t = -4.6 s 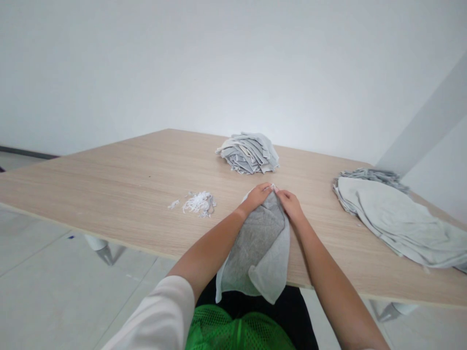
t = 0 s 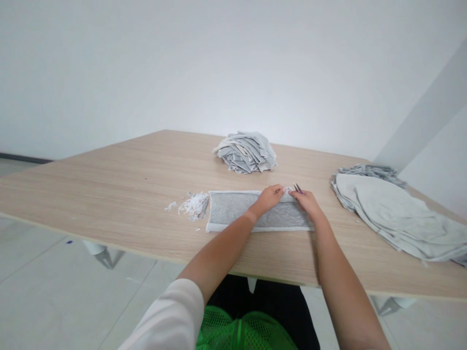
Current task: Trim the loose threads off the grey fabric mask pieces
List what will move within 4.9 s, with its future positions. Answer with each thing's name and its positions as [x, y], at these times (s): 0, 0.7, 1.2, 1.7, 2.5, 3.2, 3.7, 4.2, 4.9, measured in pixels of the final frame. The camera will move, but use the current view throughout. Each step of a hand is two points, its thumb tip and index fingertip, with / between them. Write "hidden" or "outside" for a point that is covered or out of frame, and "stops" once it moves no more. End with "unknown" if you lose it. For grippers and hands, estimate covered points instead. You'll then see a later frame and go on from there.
purple thread snips: [298, 190] [298, 188] [294, 190] [289, 192] [286, 192] [286, 191] [287, 190] [294, 187] [312, 189]
left hand: [285, 191]/[285, 195] [285, 190]/[284, 193] [285, 191]/[286, 194] [284, 189]/[286, 193] [283, 190]/[285, 192] [282, 190]/[283, 192] [282, 191]/[285, 193] [273, 183]/[271, 179] [271, 204]/[272, 206]
right hand: [289, 192]/[292, 199] [288, 191]/[289, 195] [289, 190]/[287, 195] [288, 189]/[286, 196] [286, 190]/[285, 196] [285, 189]/[285, 197] [287, 188]/[287, 197] [291, 186]/[288, 194] [305, 191]/[303, 195]

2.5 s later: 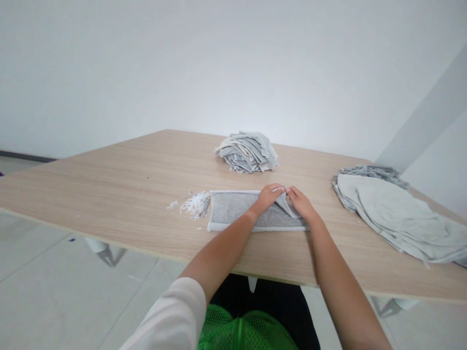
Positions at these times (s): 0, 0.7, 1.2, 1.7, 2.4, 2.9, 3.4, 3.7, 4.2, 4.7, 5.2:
grey fabric piece with white trim: [267, 215] [267, 215] [267, 215] [267, 215] [264, 215] [267, 215] [263, 216] [271, 206] [273, 205] [280, 219] [277, 228]
purple thread snips: [287, 192] [287, 191] [288, 190] [295, 187] [313, 189] [314, 191] [309, 195] [317, 191] [315, 191] stops
left hand: [284, 190]/[286, 192] [283, 190]/[284, 192] [284, 191]/[286, 193] [274, 183]/[272, 179] [272, 204]/[273, 206] [272, 200]/[270, 199] [271, 202]/[269, 199] [268, 200]/[265, 197] [267, 197]/[264, 197] [265, 199]/[264, 198] [262, 199]/[260, 198]
right hand: [287, 189]/[286, 196] [286, 189]/[286, 197] [289, 188]/[288, 197] [292, 186]/[289, 194] [307, 192]/[304, 195] [304, 193]/[301, 197] [300, 196]/[300, 200] [304, 196]/[312, 196] [302, 197]/[309, 197] [305, 201]/[310, 196] [304, 200]/[307, 199]

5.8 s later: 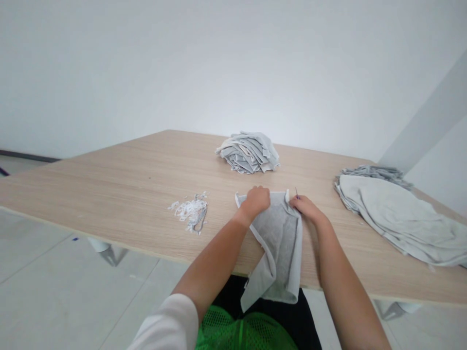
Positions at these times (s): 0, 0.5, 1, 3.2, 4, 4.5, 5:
purple thread snips: [297, 194] [293, 193] [290, 194] [296, 190] [287, 193] [281, 194] [280, 193]
left hand: [268, 197]/[268, 196] [274, 197]/[279, 191] [279, 207]/[286, 202] [282, 194]/[278, 198] [280, 190]/[280, 192] stops
right hand: [291, 205]/[295, 206] [285, 203]/[290, 202] [282, 203]/[286, 204] [285, 193]/[291, 193] unknown

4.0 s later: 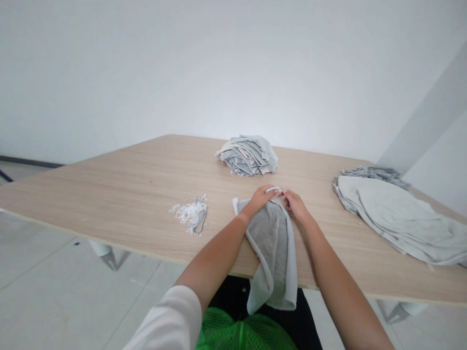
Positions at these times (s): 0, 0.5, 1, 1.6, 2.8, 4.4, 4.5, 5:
grey fabric piece with white trim: [274, 248] [273, 248] [274, 249] [274, 248] [273, 249] [276, 234] stops
purple thread snips: [285, 194] [280, 196] [279, 195] [279, 196] hidden [302, 198] stops

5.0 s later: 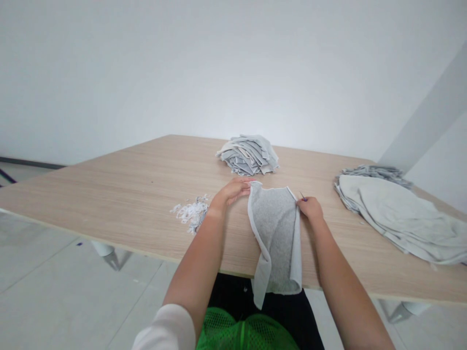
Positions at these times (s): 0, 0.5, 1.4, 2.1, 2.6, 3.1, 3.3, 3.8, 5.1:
grey fabric piece with white trim: [277, 236] [276, 235] [276, 236] [277, 242] [277, 243] [277, 240] [276, 237] [260, 201] [269, 202]
purple thread snips: [304, 197] [304, 197] [303, 197] [286, 190] [289, 188] [290, 187] [293, 192] [296, 188] [306, 192]
left hand: [254, 187]/[257, 183] [255, 182]/[257, 180] [256, 181]/[258, 175] [272, 188]/[273, 181] [276, 190]/[273, 190] [263, 184]/[263, 187] [251, 186]/[258, 183] [255, 196]/[252, 196] [270, 195]/[274, 189]
right hand: [299, 203]/[300, 205] [298, 203]/[300, 205] [298, 203]/[299, 205] [274, 191]/[274, 189] [277, 188]/[277, 189] [280, 188]/[278, 190] [287, 195]/[285, 198] [287, 194]/[285, 200] [296, 198]/[298, 199]

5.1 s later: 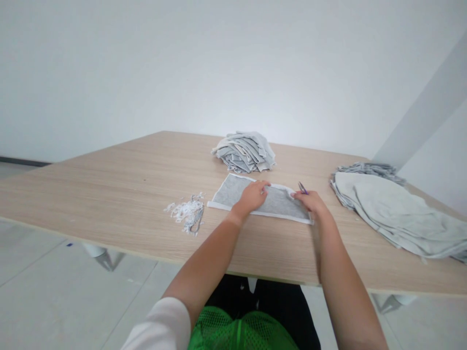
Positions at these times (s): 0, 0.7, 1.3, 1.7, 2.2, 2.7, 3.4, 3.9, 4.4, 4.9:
grey fabric piece with white trim: [266, 200] [256, 196] [254, 196] [254, 196] [254, 195] [254, 196] [255, 196] [265, 203] stops
purple thread snips: [303, 190] [296, 193] [294, 189] [294, 188] [292, 188] [292, 187] [293, 185] [293, 184] [293, 184] [287, 195]
left hand: [266, 193]/[271, 187] [280, 200]/[281, 197] [283, 201]/[281, 194] [279, 193]/[279, 191] [278, 192]/[278, 196] [279, 192]/[278, 191] [282, 192]/[281, 192] [280, 185]/[280, 190] [281, 185]/[280, 191] [276, 186]/[276, 190]
right hand: [292, 196]/[295, 197] [284, 196]/[295, 201] [282, 195]/[284, 197] [283, 193]/[290, 197] [281, 194]/[283, 193] [283, 189]/[288, 195] [283, 189]/[286, 194] [282, 188]/[288, 193] [283, 187]/[291, 193] [283, 187]/[283, 195]

